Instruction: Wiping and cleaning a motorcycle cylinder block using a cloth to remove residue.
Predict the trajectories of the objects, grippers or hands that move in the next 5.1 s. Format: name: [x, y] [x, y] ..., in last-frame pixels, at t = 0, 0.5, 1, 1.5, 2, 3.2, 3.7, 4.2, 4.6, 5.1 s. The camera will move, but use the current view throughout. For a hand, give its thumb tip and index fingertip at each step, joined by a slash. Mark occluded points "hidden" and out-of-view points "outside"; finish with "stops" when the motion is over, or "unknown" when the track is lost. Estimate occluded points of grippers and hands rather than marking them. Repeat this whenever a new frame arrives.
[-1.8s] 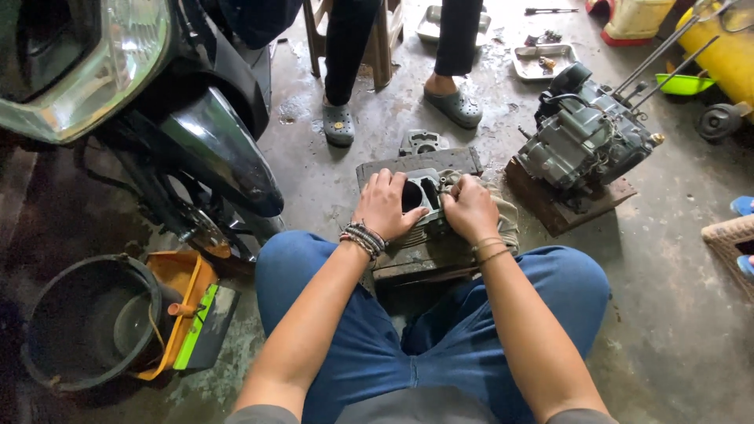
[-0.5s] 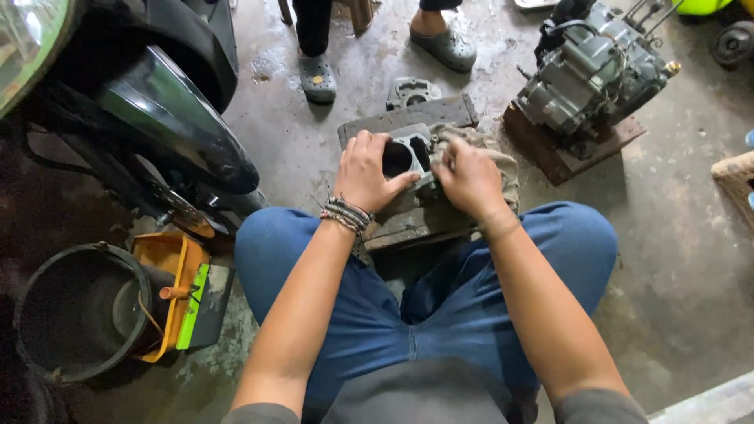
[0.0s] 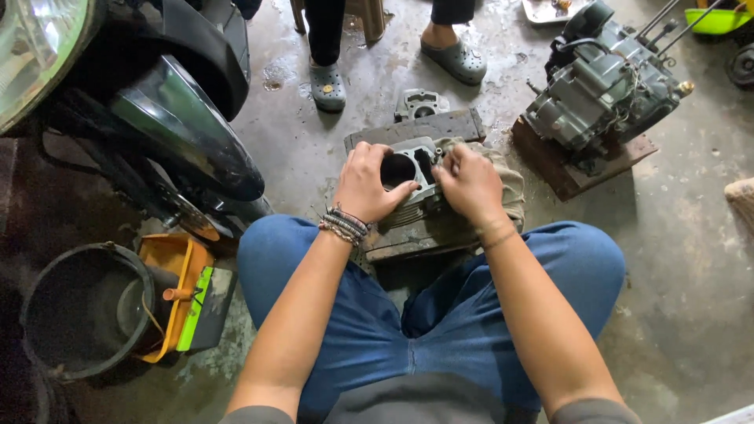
beige cleaning cloth: [503, 184] [506, 186] [502, 185] [504, 188] [493, 177] [494, 180] [497, 182] [488, 181] [483, 184] [496, 183]
thin metal T-handle tool: hidden hidden hidden [484, 182] [472, 190] [465, 196] [466, 196] [453, 209] [443, 217] [469, 208]
left hand: [413, 188]/[390, 153] [414, 188]/[392, 154] [413, 187]/[391, 154] [413, 188]/[391, 154] [414, 189]/[392, 154] [411, 190]/[391, 154] [410, 193]/[394, 155] [406, 191]/[396, 151] [403, 193]/[393, 153] [399, 195]/[392, 154]
right hand: [437, 172]/[449, 174] [439, 173]/[452, 172] [438, 172]/[452, 173] [444, 180]/[443, 173] [437, 189]/[434, 183] [428, 190]/[426, 184] [433, 190]/[428, 182] [429, 204]/[421, 197] [420, 216]/[409, 206] [440, 208]/[434, 198]

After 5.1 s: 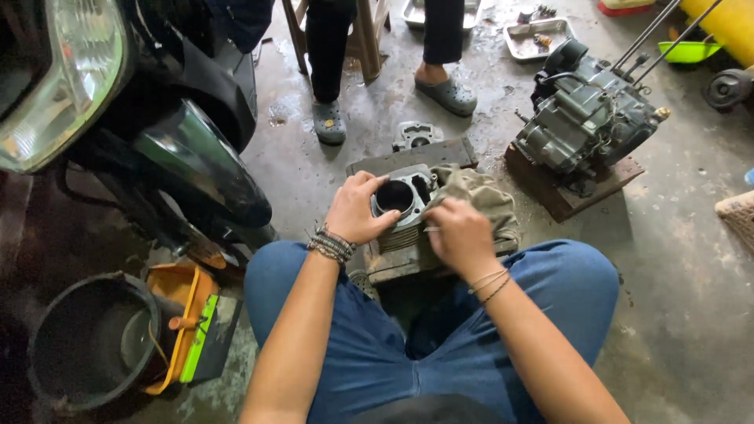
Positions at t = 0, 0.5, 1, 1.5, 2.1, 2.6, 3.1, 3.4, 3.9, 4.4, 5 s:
beige cleaning cloth: [487, 204] [480, 202] [477, 196] [481, 192] [469, 205] [468, 210] [462, 218] [473, 220] [479, 217] [464, 222] [466, 223]
thin metal T-handle tool: [462, 228] [455, 230] [459, 225] [471, 216] [432, 236] [410, 242] hidden hidden hidden [476, 208] hidden
right hand: [435, 229]/[429, 220] [437, 232]/[428, 223] [429, 224]/[423, 220] [445, 215]/[442, 210] [411, 235]/[405, 231] [395, 239]/[388, 234] [455, 207]/[449, 201] [438, 201]/[434, 195] [439, 199]/[435, 195] [454, 211]/[441, 209] [447, 194]/[442, 191]

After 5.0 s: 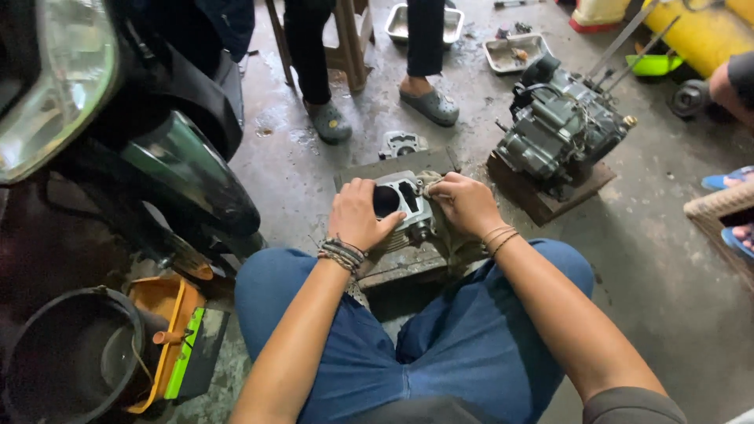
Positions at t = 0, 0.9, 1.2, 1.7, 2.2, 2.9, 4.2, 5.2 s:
beige cleaning cloth: [457, 230] [449, 201] [459, 230] [457, 238] [452, 234] [461, 239] [474, 210] [472, 210]
left hand: [400, 218]/[374, 190] [404, 218]/[370, 190] [402, 223]/[373, 197] [400, 225]/[380, 192] [401, 225]/[378, 190] [402, 223]/[380, 187] [391, 219]/[376, 187] [383, 226]/[376, 190]
right hand: [439, 201]/[434, 199] [441, 219]/[437, 216] [427, 183]/[421, 181] [424, 198]/[423, 194] [419, 189]/[419, 184] [433, 203]/[432, 200] [422, 228]/[421, 219] [418, 232]/[412, 226]

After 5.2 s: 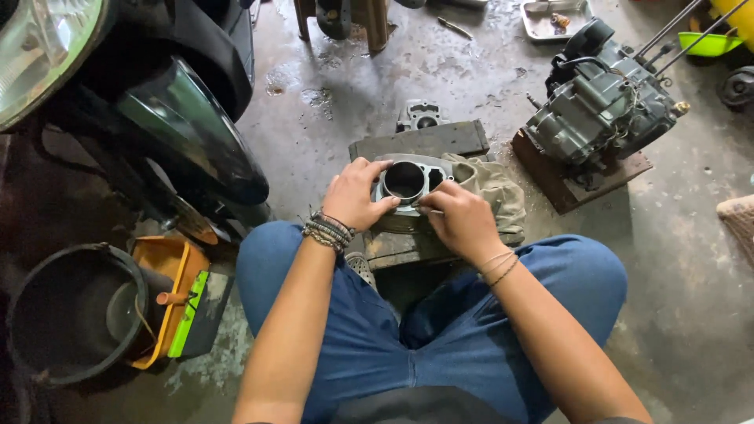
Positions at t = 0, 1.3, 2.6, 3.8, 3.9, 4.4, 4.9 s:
thin metal T-handle tool: hidden [475, 225] [513, 227] stops
left hand: [394, 204]/[390, 165] [393, 206]/[389, 166] [404, 202]/[404, 144] stops
right hand: [431, 214]/[426, 207] [429, 218]/[425, 210] [453, 216]/[438, 204] [447, 213]/[432, 200] stops

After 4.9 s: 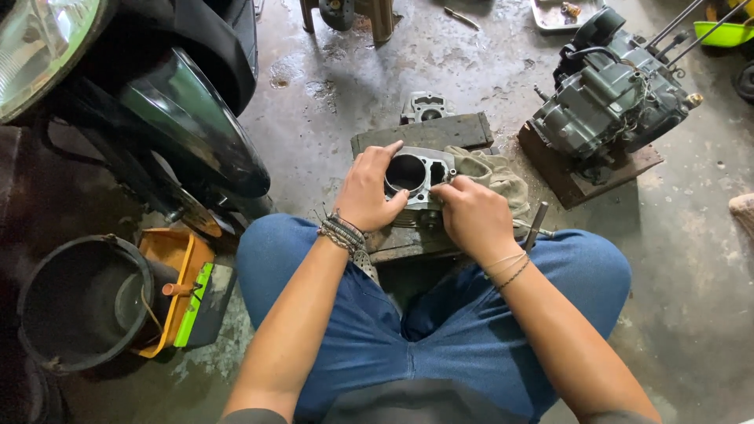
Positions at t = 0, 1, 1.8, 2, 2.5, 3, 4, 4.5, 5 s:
beige cleaning cloth: [496, 180] [499, 180] [496, 180] [497, 180] [498, 181] [496, 181] [493, 179] [494, 184] [475, 197]
left hand: [405, 196]/[403, 141] [405, 195]/[403, 141] [408, 196]/[402, 141] [408, 196]/[402, 141] [409, 196]/[403, 140] [408, 196]/[401, 140] [404, 194]/[398, 140] [407, 179]/[402, 137] [420, 176]/[410, 136]
right hand: [450, 204]/[436, 195] [450, 211]/[435, 200] [453, 212]/[437, 200] [450, 211]/[435, 199] [449, 210]/[436, 199] [447, 211]/[435, 202] [453, 204]/[438, 193] [445, 216]/[445, 196] [474, 181]/[473, 175]

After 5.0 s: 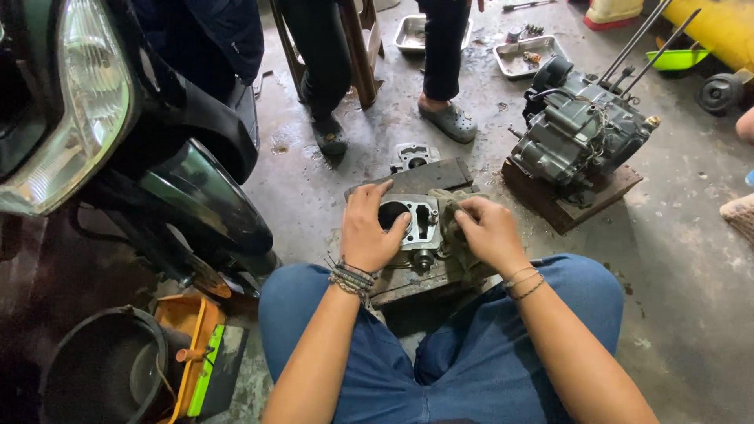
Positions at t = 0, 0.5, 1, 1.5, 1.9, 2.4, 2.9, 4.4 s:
beige cleaning cloth: [462, 230] [464, 246] [458, 248] [460, 246] [466, 247] [466, 246] [464, 243] [465, 234]
left hand: [407, 216]/[393, 182] [402, 209]/[386, 181] [393, 198]/[382, 183] [395, 197]/[380, 183] [401, 200]/[386, 184] [398, 202]/[383, 186] [400, 207]/[383, 189] [406, 235]/[379, 202]
right hand: [459, 215]/[458, 210] [442, 229]/[430, 220] [432, 227]/[425, 219] [440, 224]/[437, 211] [436, 232]/[436, 216] [433, 227]/[424, 211] [443, 226]/[435, 213] [427, 207]/[434, 200]

